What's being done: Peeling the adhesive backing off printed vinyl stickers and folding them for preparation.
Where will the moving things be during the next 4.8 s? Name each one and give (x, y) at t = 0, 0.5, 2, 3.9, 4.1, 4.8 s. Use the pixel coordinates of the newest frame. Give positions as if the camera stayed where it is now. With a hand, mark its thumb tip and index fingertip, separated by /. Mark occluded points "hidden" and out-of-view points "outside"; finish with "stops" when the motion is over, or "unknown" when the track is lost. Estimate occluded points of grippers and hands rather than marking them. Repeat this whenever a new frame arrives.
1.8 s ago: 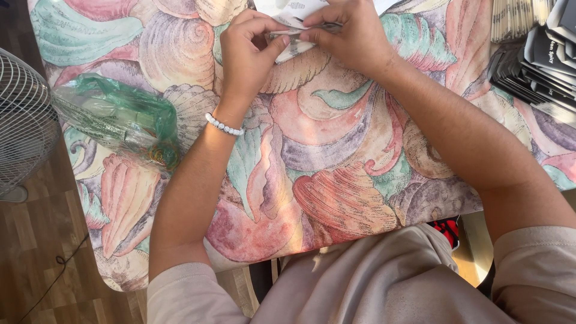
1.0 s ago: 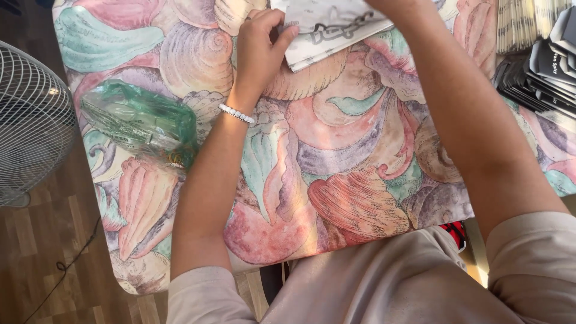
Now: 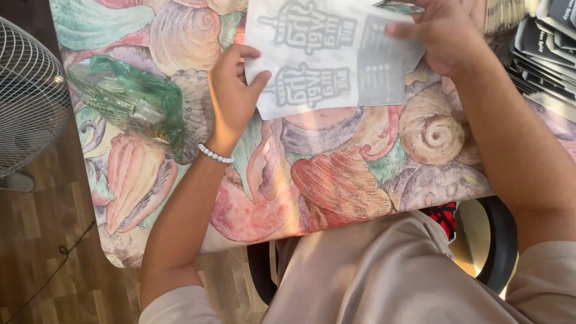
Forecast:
printed shawarma wrapper sheet: (331, 59) (324, 52) (335, 65) (322, 53) (338, 112) (346, 141)
left hand: (268, 72)/(258, 57) (263, 53)/(259, 36) (275, 65)/(277, 51) (274, 81)/(282, 66) (290, 149)/(298, 137) (280, 92)/(286, 88)
right hand: (386, 30)/outside (397, 25)/outside unknown

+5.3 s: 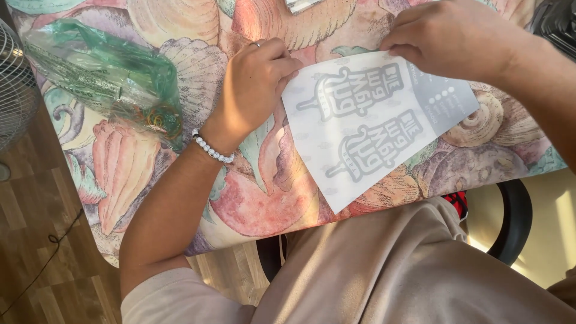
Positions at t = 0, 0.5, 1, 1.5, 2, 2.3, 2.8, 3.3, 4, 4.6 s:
left hand: (290, 69)/(299, 70) (284, 68)/(297, 72) (290, 76)/(305, 73) (283, 71)/(294, 80) (260, 78)/(270, 83) (297, 88)/(320, 59) (306, 94)/(328, 63) (309, 84)/(339, 62) (312, 74)/(329, 61) (320, 78)/(339, 60)
right hand: (389, 48)/(384, 50) (417, 52)/(394, 47) (424, 47)/(375, 56) (414, 47)/(337, 60) (414, 46)/(334, 57) (400, 55)/(332, 59) (421, 55)/(375, 49) (446, 46)/(434, 51) (395, 71)/(390, 72) (354, 79)/(353, 67)

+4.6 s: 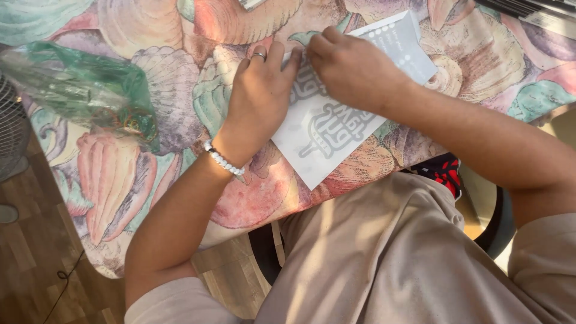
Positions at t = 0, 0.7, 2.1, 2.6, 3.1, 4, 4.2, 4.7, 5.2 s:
printed shawarma wrapper sheet: (342, 106) (342, 101) (365, 21) (353, 37) (344, 50) (370, 50) (371, 47) (363, 49) (362, 51)
left hand: (283, 69)/(298, 50) (274, 74)/(292, 51) (319, 58)/(312, 49) (266, 48)/(259, 26) (261, 55)/(265, 46) (294, 115)/(297, 109) (287, 114)/(297, 108) stops
right hand: (317, 68)/(315, 56) (345, 54)/(340, 60) (413, 17)/(422, 16) unknown

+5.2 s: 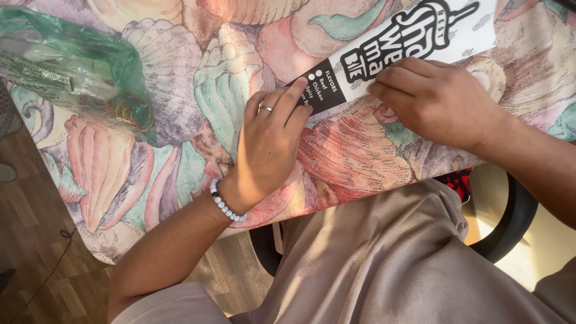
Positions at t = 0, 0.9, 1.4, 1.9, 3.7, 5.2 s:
printed shawarma wrapper sheet: (396, 50) (396, 51) (393, 51) (394, 48) (387, 53) (382, 49)
left hand: (299, 113)/(308, 110) (297, 115)/(299, 121) (301, 113)/(297, 121) (300, 113)/(332, 99) (305, 107)/(326, 102) (292, 115)/(333, 91)
right hand: (374, 92)/(379, 92) (423, 71)/(419, 79) (459, 56)/(446, 61) (393, 79)/(390, 80) (445, 4)/(442, 25) (443, 5)/outside

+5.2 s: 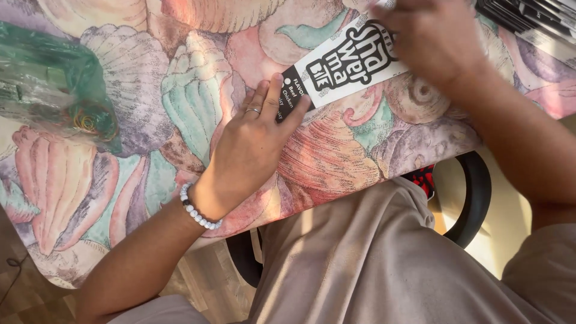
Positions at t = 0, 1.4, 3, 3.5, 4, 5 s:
printed shawarma wrapper sheet: (351, 59) (364, 52) (461, 3) outside outside hidden
left hand: (269, 122)/(308, 98) (297, 80)/(284, 71) outside outside outside outside

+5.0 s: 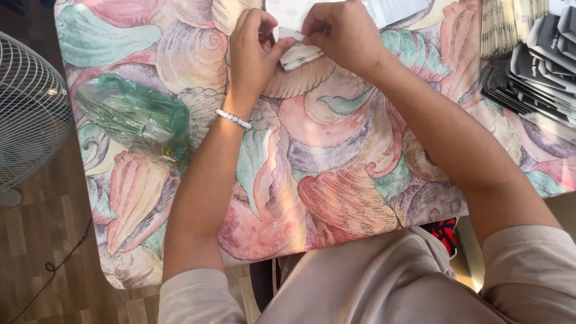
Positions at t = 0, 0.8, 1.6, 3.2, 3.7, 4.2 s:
printed shawarma wrapper sheet: (301, 13) (296, 27) (302, 34) hidden hidden (340, 54)
left hand: (294, 39)/(274, 31) (296, 46)/(288, 43) (291, 41)/(285, 37) unknown
right hand: (308, 35)/(304, 37) (299, 49)/(299, 38) (311, 19)/(327, 36) unknown

